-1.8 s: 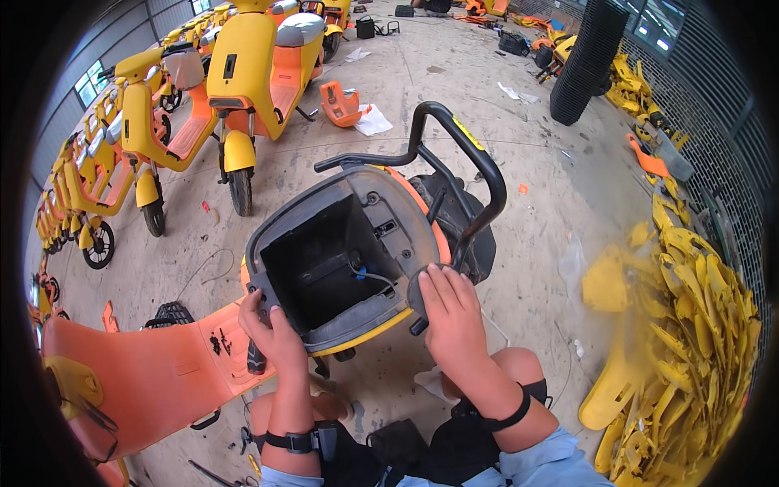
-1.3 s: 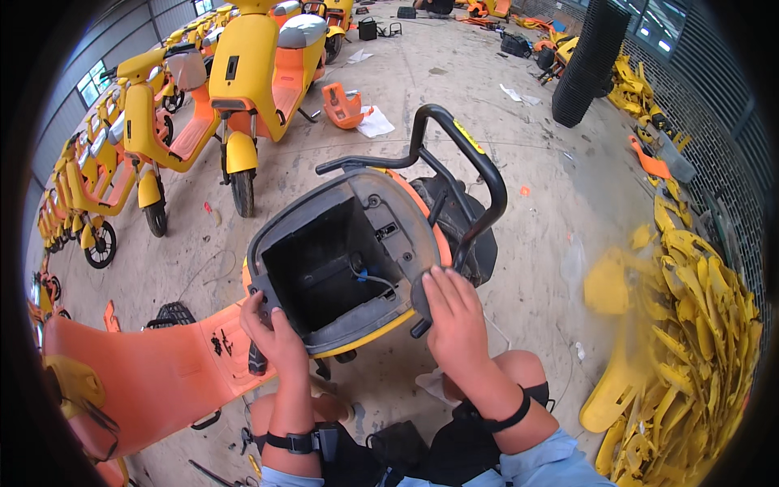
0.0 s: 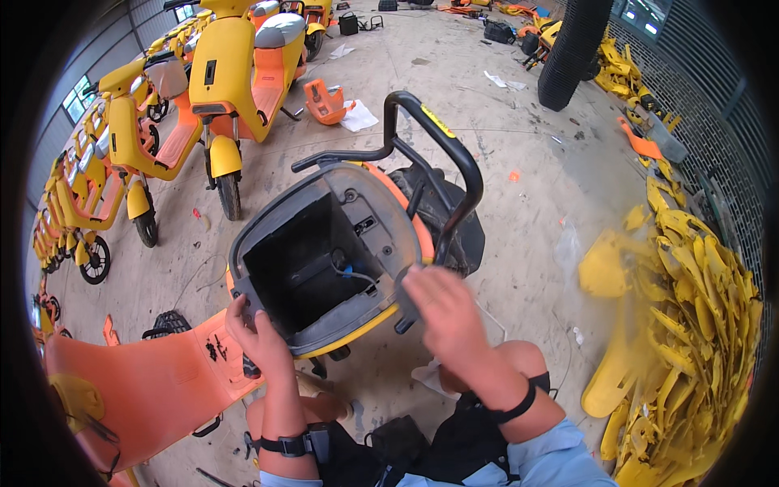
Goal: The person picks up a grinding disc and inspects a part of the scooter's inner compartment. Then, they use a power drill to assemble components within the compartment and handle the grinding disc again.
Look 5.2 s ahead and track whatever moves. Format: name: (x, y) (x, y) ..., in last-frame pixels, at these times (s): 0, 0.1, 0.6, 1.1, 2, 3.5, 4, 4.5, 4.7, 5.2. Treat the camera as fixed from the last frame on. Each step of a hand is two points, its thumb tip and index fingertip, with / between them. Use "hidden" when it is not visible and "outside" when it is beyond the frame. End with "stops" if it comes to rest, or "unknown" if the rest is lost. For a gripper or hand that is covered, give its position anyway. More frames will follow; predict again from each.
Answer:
round grinding flap disc: (410, 290) (420, 275) (467, 238) (461, 253) (458, 249) (456, 248) (458, 218) (472, 213) (456, 213) (509, 205)
left hand: (258, 315)/(242, 295) (259, 310)/(244, 291) (250, 309)/(237, 293) (252, 307)/(237, 290) (249, 307)/(235, 290) (246, 306)/(228, 287) (244, 309)/(229, 289) (250, 309)/(231, 291) (251, 310)/(233, 292) (259, 313)/(239, 295)
right hand: (429, 304)/(414, 274) (443, 289)/(424, 257) (468, 252)/(469, 229) (474, 281)/(471, 245) (464, 271)/(464, 239) (470, 245)/(469, 223) (464, 212)/(462, 194) (485, 208)/(483, 198) (464, 209)/(461, 197) (525, 200)/(520, 187)

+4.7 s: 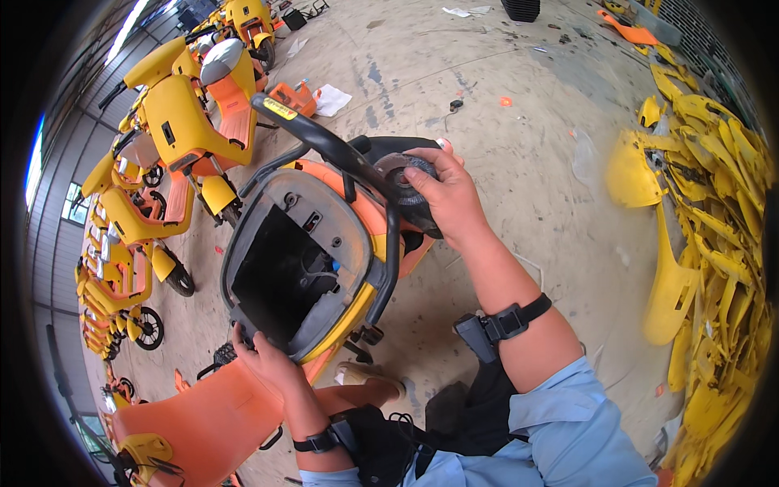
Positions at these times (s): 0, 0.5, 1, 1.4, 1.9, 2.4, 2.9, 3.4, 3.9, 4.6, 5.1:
round grinding flap disc: (404, 179) (455, 149) (458, 162) (459, 185) (425, 220) (377, 270) (358, 279) (342, 336) (350, 363) (350, 305) (351, 292)
left hand: (255, 334)/(239, 323) (264, 335)/(244, 324) (270, 331)/(248, 320) (271, 329)/(248, 318) (270, 330)/(247, 319) (275, 330)/(252, 319) (274, 330)/(253, 319) (274, 330)/(253, 320) (276, 330)/(253, 320) stops
right hand: (410, 171)/(406, 159) (469, 137)/(462, 123) (469, 167)/(468, 136) (469, 192)/(472, 161) (435, 229)/(438, 194) (408, 278)/(375, 270) (382, 300)/(352, 291) (375, 333)/(343, 331) (371, 362)/(345, 356) (357, 302)/(337, 292) (352, 289)/(341, 273)

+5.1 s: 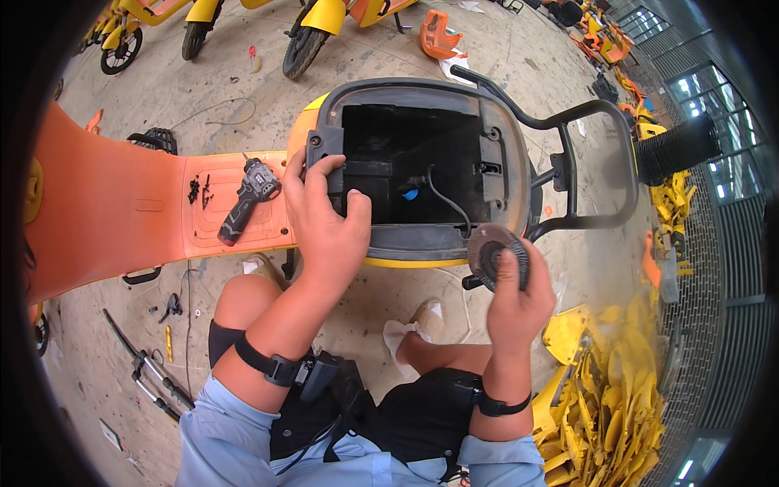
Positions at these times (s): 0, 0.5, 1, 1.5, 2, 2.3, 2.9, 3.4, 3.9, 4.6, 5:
round grinding flap disc: (497, 257) (496, 262) (498, 257) (492, 257) (515, 255) (514, 253) (511, 253) (475, 249) (427, 262) (415, 262) (411, 271)
left hand: (351, 194)/(336, 160) (350, 193)/(335, 158) (350, 194)/(336, 160) (347, 194)/(334, 159) (347, 195)/(335, 161) (342, 197)/(333, 161) (341, 194)/(330, 161) (362, 207)/(351, 162) (438, 290)/(419, 217) (411, 275)/(410, 213) (398, 271)/(405, 220)
right hand: (501, 256)/(509, 239) (501, 259)/(508, 245) (505, 255)/(513, 241) (505, 255)/(514, 241) (529, 252)/(532, 241) (531, 248)/(532, 238) (529, 249)/(537, 235) (488, 260)/(500, 236) (434, 281)/(450, 261) (418, 283)/(431, 263) (416, 285)/(427, 266)

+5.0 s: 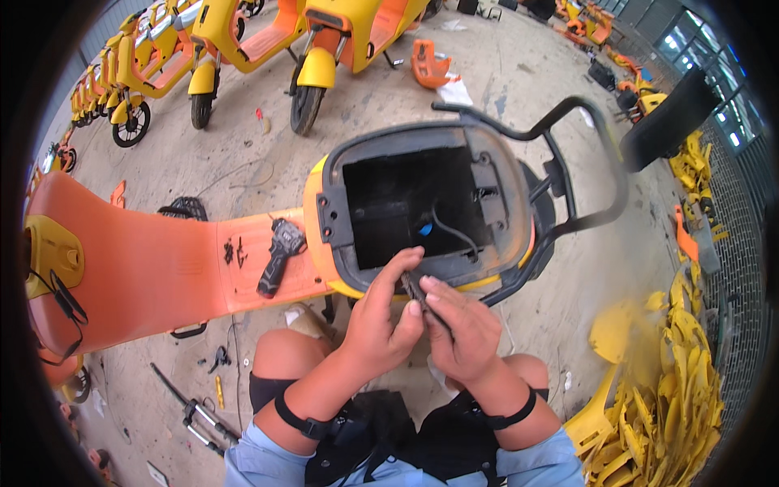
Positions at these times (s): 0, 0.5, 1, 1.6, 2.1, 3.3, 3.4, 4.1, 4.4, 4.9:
round grinding flap disc: (422, 301) (422, 300) (413, 314) (442, 323) (415, 317) (294, 295) (291, 297) (227, 305) (217, 284) (196, 249)
gray cordless power drill: (281, 253) (281, 253) (281, 253) (281, 253) (281, 253) (281, 253) (281, 253) (295, 243) (294, 245) (320, 286)
left hand: (411, 302)/(411, 256) (419, 304)/(406, 269) (419, 307)/(401, 269) (443, 308)/(433, 269) (405, 286)/(406, 259) (306, 296)/(275, 264) (303, 298)/(276, 267) (242, 293)/(210, 290) (234, 276)/(203, 273) (197, 257)/(188, 230)
right hand: (429, 312)/(433, 294) (425, 307)/(432, 287) (405, 329)/(406, 301) (429, 345)/(429, 306) (406, 335)/(408, 296) (306, 331)/(304, 309) (306, 333)/(303, 312) (272, 265)/(300, 259) (279, 263)/(291, 264) (314, 334)/(329, 291)

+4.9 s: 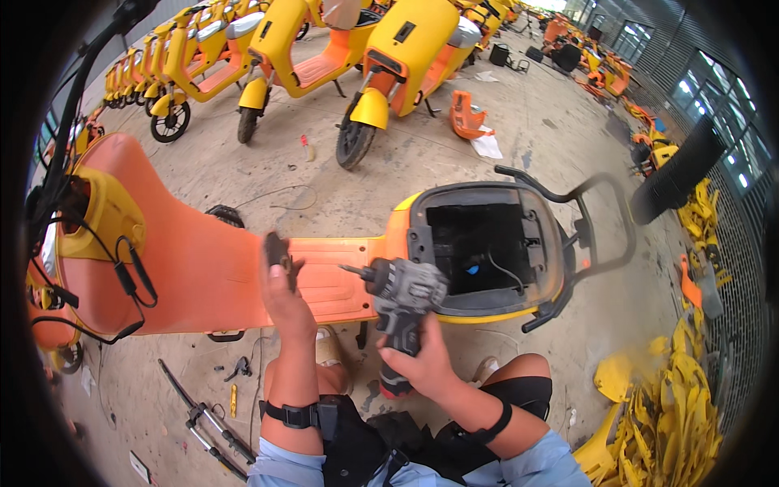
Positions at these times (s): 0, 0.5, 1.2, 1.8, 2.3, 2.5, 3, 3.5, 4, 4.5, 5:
round grinding flap disc: (279, 259) (453, 316) (463, 315) (455, 320) (452, 318) (453, 317) (451, 318) (451, 318) (454, 317) (456, 319) (460, 320)
gray cordless power drill: (403, 307) (517, 346) (514, 353) (511, 354) (508, 351) (509, 350) (508, 350) (508, 350) (506, 356) (512, 362) (492, 369)
left hand: (282, 267)/(271, 240) (446, 334)/(466, 287) (454, 327)/(474, 286) (443, 328)/(474, 296) (445, 327)/(470, 295) (444, 326)/(470, 295) (446, 326)/(469, 296) (446, 326)/(470, 296) (448, 327)/(469, 295) stops
right hand: (387, 348)/(400, 313) (488, 363)/(491, 341) (493, 375)/(499, 356) (487, 376)/(489, 348) (484, 373)/(485, 351) (483, 372)/(486, 349) (482, 371)/(487, 350) (480, 367)/(488, 345) (482, 376)/(486, 351) (491, 385)/(505, 344) (479, 384)/(499, 344)

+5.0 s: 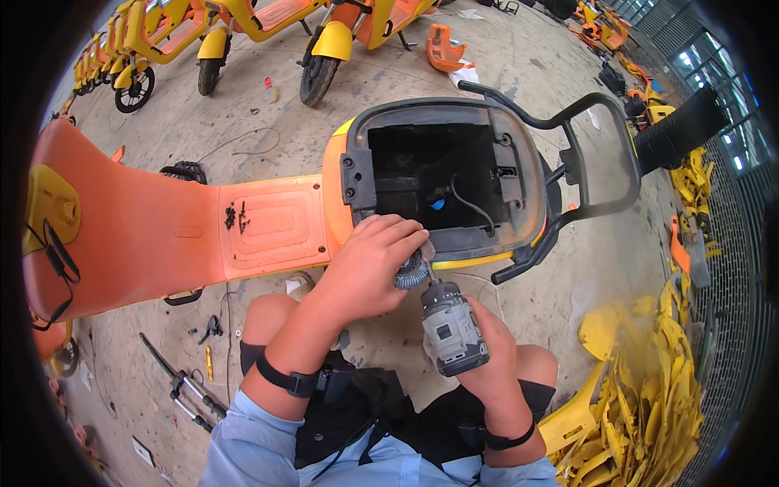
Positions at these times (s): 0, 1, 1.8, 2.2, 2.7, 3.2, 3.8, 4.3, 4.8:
round grinding flap disc: (413, 264) (406, 258) (408, 254) (408, 252) (408, 253) (406, 251) (403, 250) (403, 247) (407, 255)
gray cordless power drill: (452, 329) (466, 315) (444, 319) (437, 318) (450, 314) (433, 316) (446, 316) (477, 319) (484, 322)
left hand: (404, 275)/(427, 234) (398, 268)/(422, 220) (412, 271)/(418, 213) (405, 267)/(418, 212) (401, 267)/(419, 216) (396, 267)/(417, 213) (400, 266)/(415, 212) (411, 272)/(403, 247) (403, 272)/(402, 253)
right hand: (440, 344)/(463, 295) (453, 337)/(463, 291) (421, 323)/(445, 289) (421, 320)/(446, 287) (429, 325)/(448, 287) (417, 313)/(442, 284) (418, 325)/(441, 290) (446, 334)/(452, 304) (447, 334)/(453, 307)

